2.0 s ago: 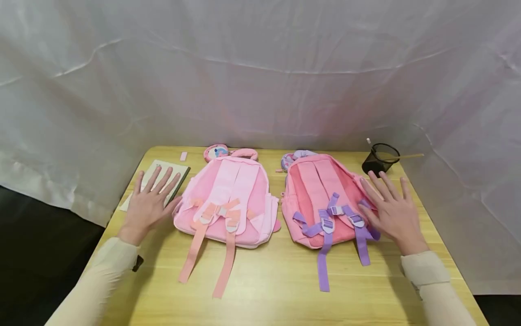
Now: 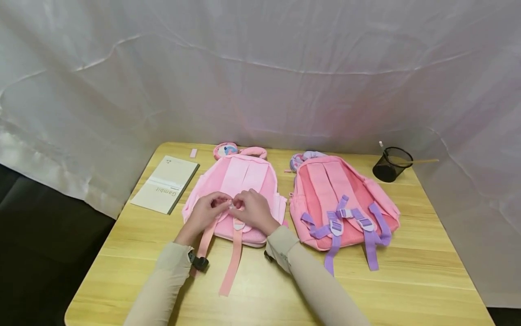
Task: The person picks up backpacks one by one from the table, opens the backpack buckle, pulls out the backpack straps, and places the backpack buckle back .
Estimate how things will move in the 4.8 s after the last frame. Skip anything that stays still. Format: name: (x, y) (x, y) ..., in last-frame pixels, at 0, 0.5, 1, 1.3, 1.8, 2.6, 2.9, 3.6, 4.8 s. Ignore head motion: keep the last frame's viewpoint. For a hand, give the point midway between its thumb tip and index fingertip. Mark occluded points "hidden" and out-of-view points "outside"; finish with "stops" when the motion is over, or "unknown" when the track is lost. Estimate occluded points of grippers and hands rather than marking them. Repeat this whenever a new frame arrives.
left hand: (233, 201) (233, 201) (233, 203) (234, 205) (233, 204) (234, 206) (233, 206) (231, 202) (222, 198)

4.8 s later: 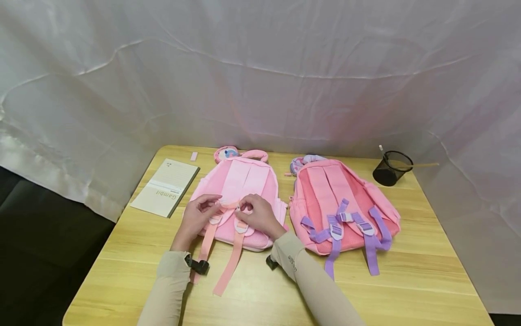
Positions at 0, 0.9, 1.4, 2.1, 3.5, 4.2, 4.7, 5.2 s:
right hand: (240, 210) (224, 203) stops

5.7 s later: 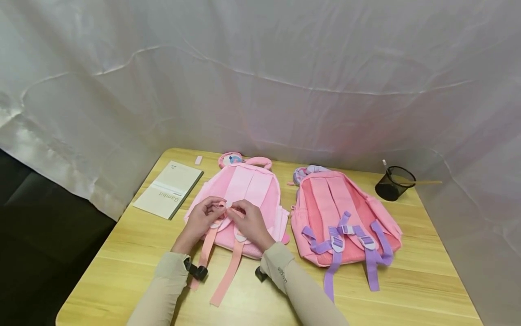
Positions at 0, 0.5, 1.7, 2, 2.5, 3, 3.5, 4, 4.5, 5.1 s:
left hand: (227, 205) (225, 204) (228, 210) (229, 213) stops

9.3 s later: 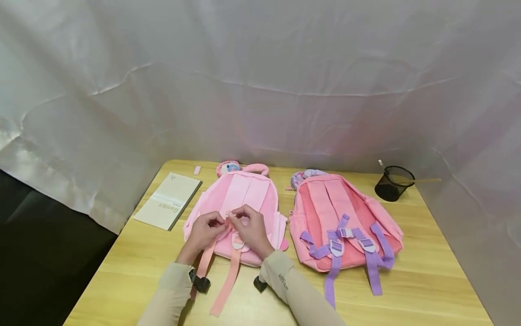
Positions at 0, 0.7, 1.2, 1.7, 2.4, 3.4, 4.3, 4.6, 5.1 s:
left hand: (229, 225) (230, 223) (232, 208) (231, 205) (229, 207) (233, 210) (237, 215) (238, 219) (240, 222)
right hand: (231, 214) (233, 211) (235, 207) (236, 210) (233, 215) (237, 208) (240, 208) (242, 206) (250, 202)

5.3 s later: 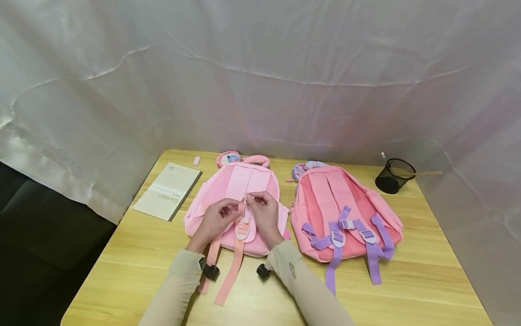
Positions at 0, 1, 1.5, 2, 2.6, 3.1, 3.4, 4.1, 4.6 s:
right hand: (250, 195) (250, 195) (250, 196) (252, 194) (262, 190) (266, 195) (269, 199) (270, 203) (284, 197)

